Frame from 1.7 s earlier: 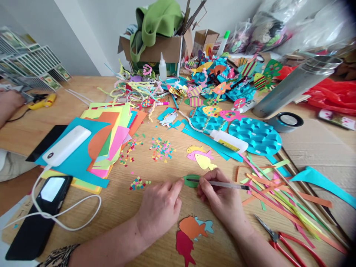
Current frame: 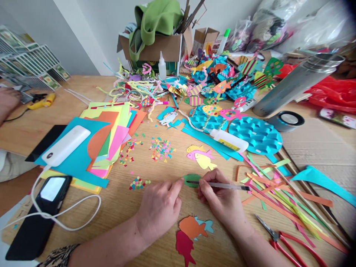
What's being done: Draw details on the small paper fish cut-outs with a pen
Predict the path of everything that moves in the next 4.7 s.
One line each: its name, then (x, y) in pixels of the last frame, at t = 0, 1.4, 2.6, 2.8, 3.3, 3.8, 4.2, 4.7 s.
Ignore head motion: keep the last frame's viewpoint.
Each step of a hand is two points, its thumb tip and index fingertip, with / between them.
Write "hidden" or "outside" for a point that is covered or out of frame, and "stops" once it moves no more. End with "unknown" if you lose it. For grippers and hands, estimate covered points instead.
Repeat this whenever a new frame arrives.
clear pen with black tip: (218, 185) (217, 186) (229, 188) (228, 187) (226, 186) (223, 184) (228, 185) (223, 183)
left hand: (171, 194)/(183, 181) (171, 195)/(183, 181) (171, 193)/(183, 180) (171, 189)/(182, 179) (180, 202)/(193, 185) (179, 203)/(193, 187) (180, 204)/(193, 187) (181, 205)/(192, 187)
right hand: (199, 178)/(205, 187) (198, 180)/(203, 189) (209, 177)/(210, 185) (208, 177)/(208, 184) (206, 175)/(209, 183) (203, 178)/(207, 183) (208, 176)/(211, 184) (202, 176)/(206, 183)

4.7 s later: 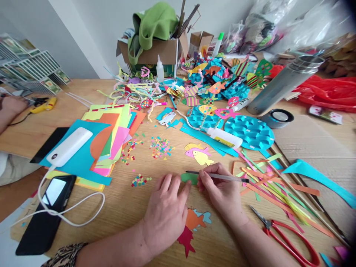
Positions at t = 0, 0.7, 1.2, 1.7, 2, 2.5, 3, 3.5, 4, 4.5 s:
clear pen with black tip: (218, 176) (214, 174) (214, 173) (214, 174) (215, 174) (214, 174) (215, 174) (215, 174) (215, 175) (226, 179)
right hand: (200, 170)/(203, 177) (197, 170)/(202, 175) (197, 169)/(202, 176) (197, 168)/(202, 176) (196, 168)/(202, 176) (197, 169)/(202, 176) (197, 169)/(203, 176) (198, 170)/(204, 177) (198, 171)/(204, 178) (207, 170)/(209, 177)

